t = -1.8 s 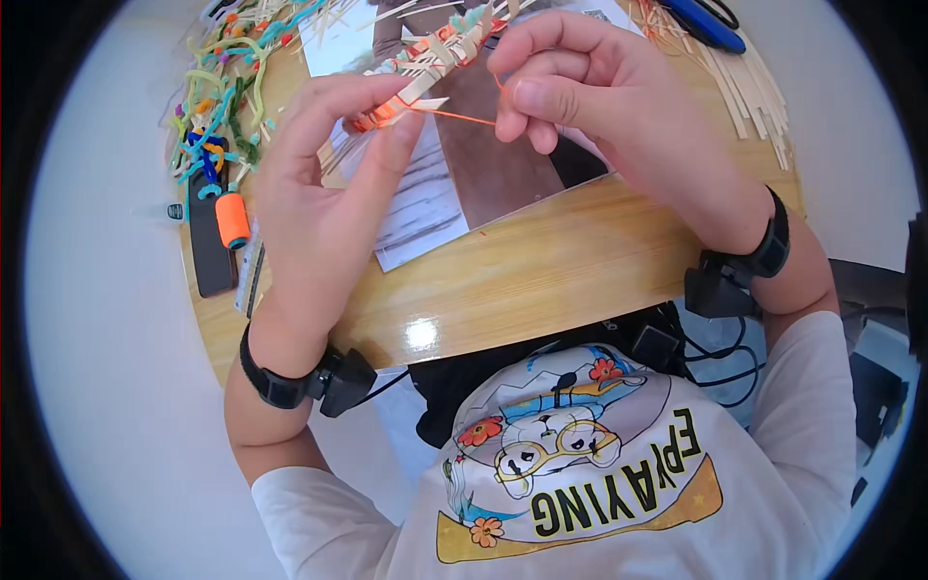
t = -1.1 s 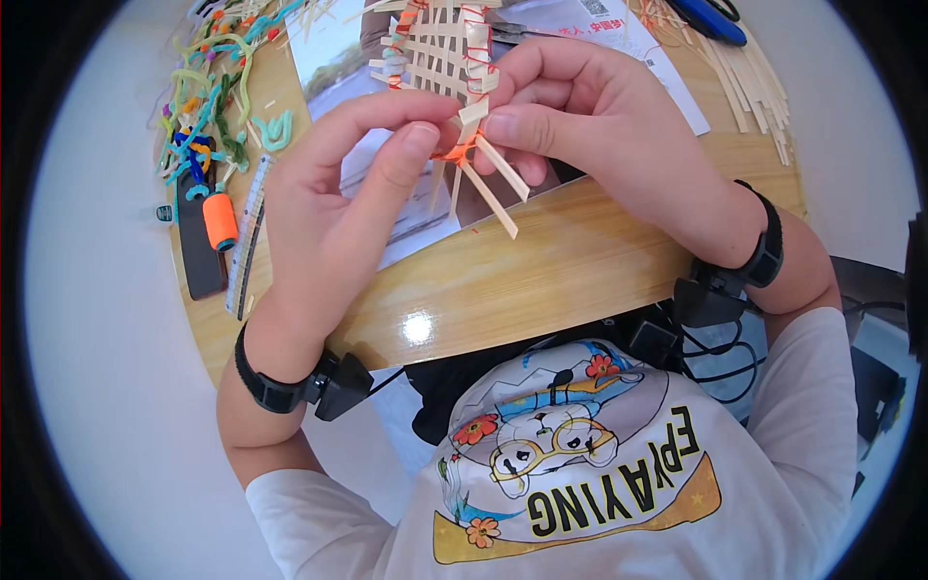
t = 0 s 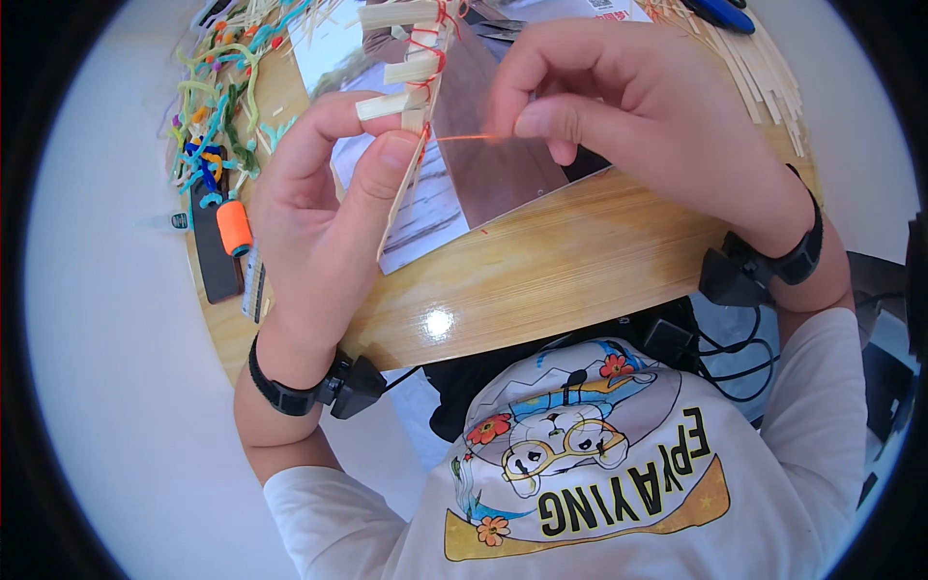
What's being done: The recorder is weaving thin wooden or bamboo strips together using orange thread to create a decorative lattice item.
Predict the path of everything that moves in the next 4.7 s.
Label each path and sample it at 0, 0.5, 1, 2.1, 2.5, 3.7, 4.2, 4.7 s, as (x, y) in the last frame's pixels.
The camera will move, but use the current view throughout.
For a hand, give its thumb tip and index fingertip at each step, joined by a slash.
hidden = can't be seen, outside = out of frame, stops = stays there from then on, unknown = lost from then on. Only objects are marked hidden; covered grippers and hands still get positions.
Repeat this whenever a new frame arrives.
woven bamboo strip lattice: (429, 61) (371, 53) (433, 61) (453, 79) (456, 76) (425, 65) (419, 63) (418, 71)
strand of orange thread: (478, 136) (476, 141) (481, 154) (488, 128) (505, 163) (472, 127) (437, 112) (462, 120)
left hand: (409, 148)/(405, 119) (337, 127)/(323, 89) (396, 152)/(393, 117) (446, 175)/(443, 150) (451, 178)/(457, 132) (437, 147)/(436, 136) (402, 132)/(406, 115) (425, 156)/(422, 138)
right hand: (525, 122)/(495, 95) (572, 166)/(557, 167) (594, 158)/(567, 199) (495, 137)/(488, 128) (508, 137)/(493, 122) (488, 90)/(472, 60) (510, 87)/(476, 44) (515, 104)/(478, 56)

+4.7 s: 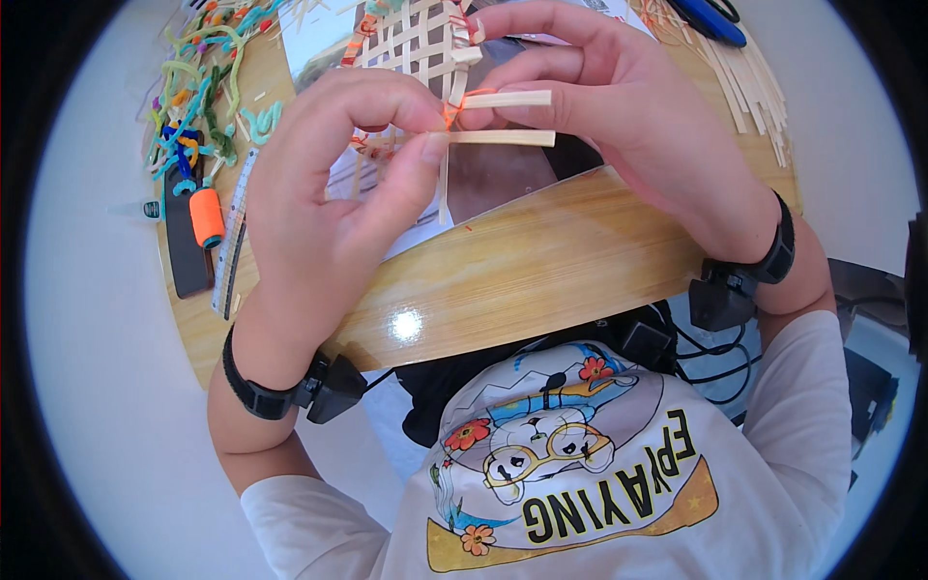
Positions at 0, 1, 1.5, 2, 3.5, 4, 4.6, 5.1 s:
woven bamboo strip lattice: (413, 58) (415, 72) (407, 76) (411, 74) (397, 70) (392, 73) (392, 77) (391, 85)
strand of orange thread: (457, 109) (498, 153) (491, 155) (495, 152) (468, 143) (471, 151) (487, 151) (487, 158)
left hand: (415, 144)/(415, 125) (432, 149)/(438, 126) (426, 150)/(428, 127) (428, 158)/(427, 97) (431, 132)/(427, 112) (420, 136)/(425, 107) (431, 150)/(446, 119) (449, 164)/(466, 130)
right hand: (512, 96)/(474, 48) (502, 136)/(449, 74) (490, 137)/(447, 77) (496, 132)/(451, 70) (486, 140)/(436, 61) (489, 138)/(427, 80) (488, 135)/(438, 83) (479, 140)/(435, 84)

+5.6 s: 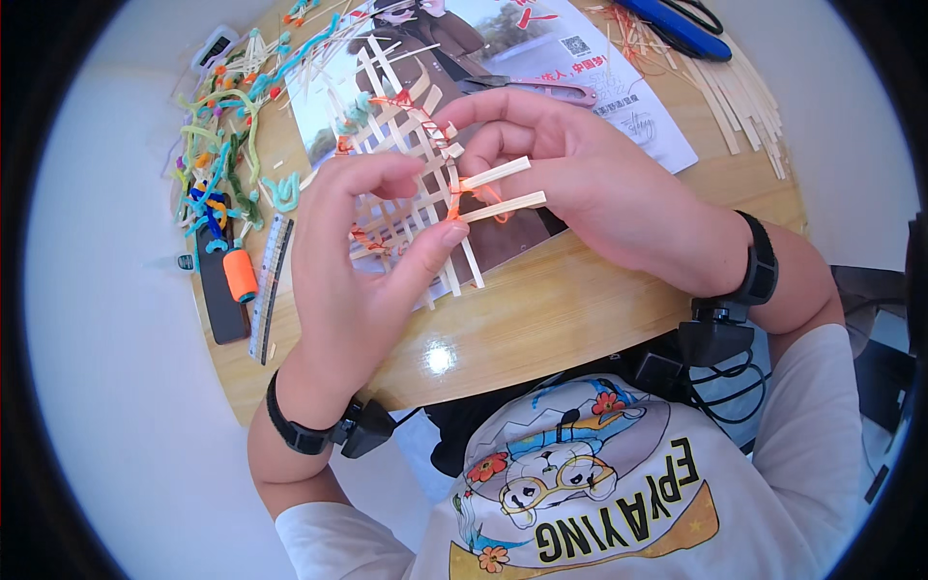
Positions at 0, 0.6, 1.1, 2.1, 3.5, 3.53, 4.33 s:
woven bamboo strip lattice: (399, 152) (390, 139) (427, 121) (487, 165) (449, 152) (453, 148) (382, 102)
strand of orange thread: (493, 196) (451, 177) (478, 263) (469, 295) (465, 257) (465, 256) (429, 169)
left hand: (441, 218)/(420, 175) (403, 213)/(387, 206) (446, 236)/(425, 195) (433, 242)/(450, 208) (411, 220)/(377, 200) (410, 221)/(375, 200) (368, 195)/(328, 182)
right hand: (479, 191)/(438, 134) (503, 184)/(449, 144) (528, 284)/(520, 295) (516, 319)/(517, 316) (538, 295)/(532, 321) (537, 292)/(530, 319) (484, 181)/(485, 170)

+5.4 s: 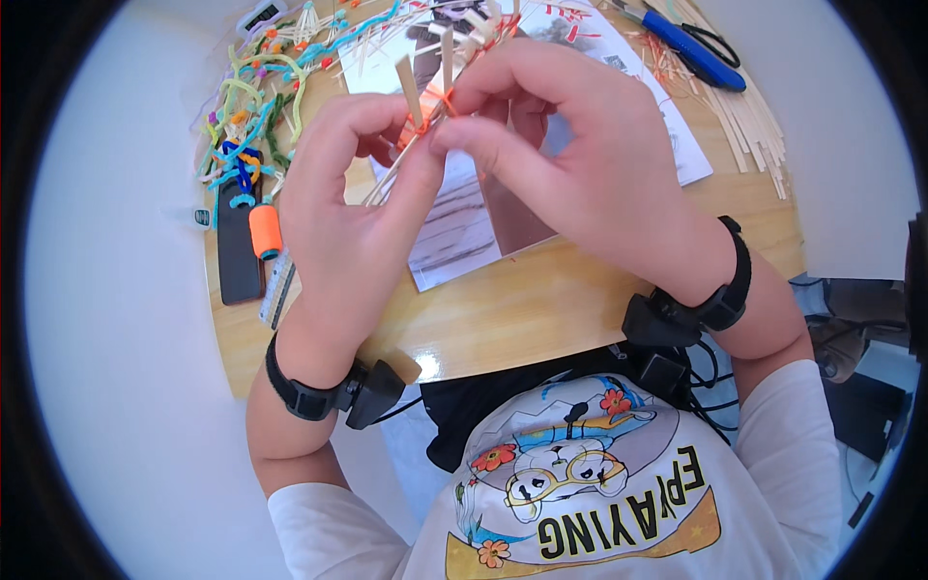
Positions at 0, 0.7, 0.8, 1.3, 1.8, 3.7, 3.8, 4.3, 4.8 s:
woven bamboo strip lattice: (461, 61) (451, 87) (454, 79) (489, 81) (477, 88) (470, 97) (455, 90) stops
strand of orange thread: (448, 107) (451, 110) (457, 107) (491, 130) (487, 137) (482, 131) (473, 122) (485, 132) (500, 160)
left hand: (436, 143)/(409, 122) (414, 137)/(397, 105) (415, 136)/(396, 103) (442, 174)/(421, 135) (465, 179)/(455, 122) (458, 167)/(448, 137) (447, 157)/(432, 139) (428, 146)/(413, 143) (437, 150)/(418, 143)
right hand: (461, 144)/(471, 108) (494, 127)/(484, 116) (494, 129)/(487, 117) (519, 129)/(502, 120) (502, 129)/(478, 142) (493, 145)/(474, 148) (492, 146)/(475, 154) (504, 140)/(471, 155) (538, 79)/(505, 78)

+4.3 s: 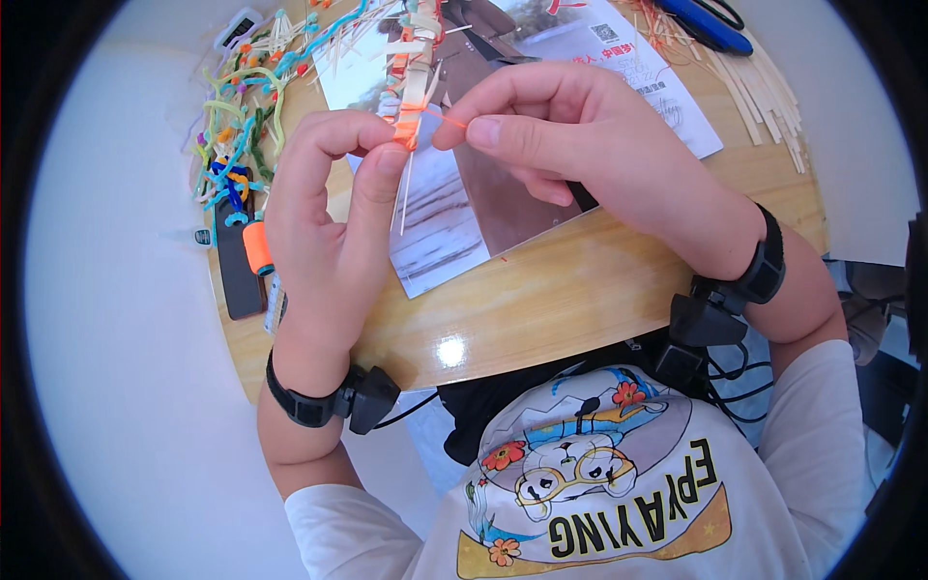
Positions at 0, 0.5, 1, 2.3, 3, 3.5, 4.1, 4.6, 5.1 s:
woven bamboo strip lattice: (412, 70) (417, 73) (447, 75) (438, 75) (447, 90) (435, 99) (437, 97) (439, 89) (458, 68)
strand of orange thread: (455, 123) (478, 152) (467, 141) (453, 142) (469, 127) (470, 122) (468, 118) (470, 116) (470, 98)
left hand: (396, 147)/(382, 145) (405, 150)/(386, 145) (413, 161)/(400, 152) (400, 174)/(396, 150) (430, 174)/(408, 153) (416, 219)/(380, 129) (392, 261)/(366, 120) (438, 218)/(396, 117) (408, 191)/(385, 148)
right hand: (474, 131)/(442, 151) (503, 56)/(471, 60) (469, 142)/(451, 145) (478, 173)/(460, 134) (476, 121)/(455, 138) (476, 117)/(457, 131) (474, 115)/(455, 124) (477, 111)/(461, 123) (485, 101)/(458, 121)

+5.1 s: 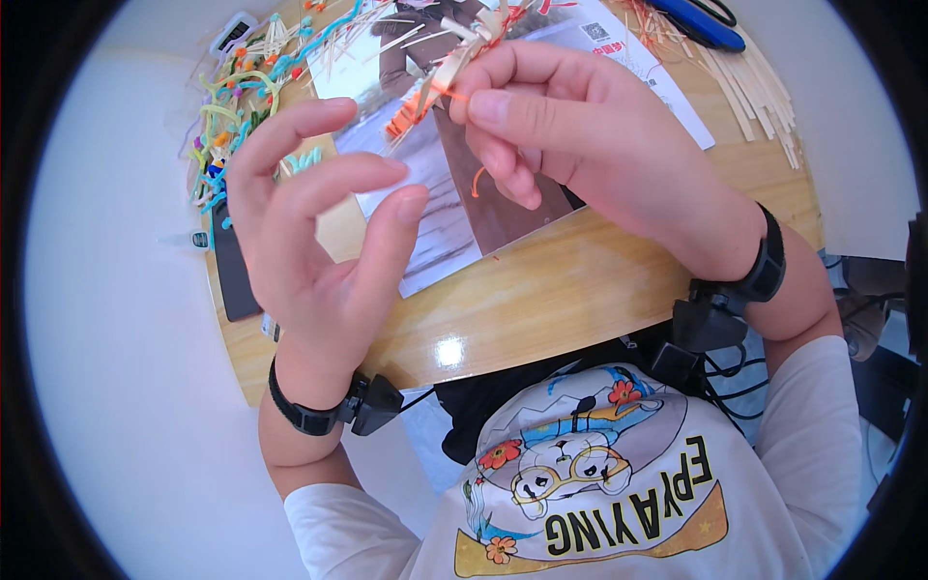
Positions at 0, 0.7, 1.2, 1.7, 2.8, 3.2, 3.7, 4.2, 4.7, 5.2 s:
woven bamboo strip lattice: (447, 70) (438, 77) (394, 76) (398, 89) (433, 89) (412, 87) (409, 91) (419, 99) (413, 98) (350, 103)
strand of orange thread: (460, 99) (456, 107) (466, 134) (447, 145) (450, 155) (462, 159) (434, 164) (459, 155) (494, 205) (495, 207)
left hand: (401, 191)/(377, 149) (423, 185)/(423, 182) (430, 178)/(413, 155) (412, 168)/(393, 138) (386, 164)/(394, 130) (353, 159)/(371, 114) (386, 169)/(369, 131) (426, 175)/(410, 151) (424, 177)/(390, 134) (429, 181)/(402, 155)
right hand: (473, 101)/(447, 121) (475, 100)/(446, 125) (467, 122)/(452, 142) (453, 150)/(443, 164) (466, 154)/(446, 165) (467, 136)/(452, 149) (462, 159)/(454, 151) (484, 166)/(472, 174) (457, 149)/(435, 156) (458, 136)/(428, 156)

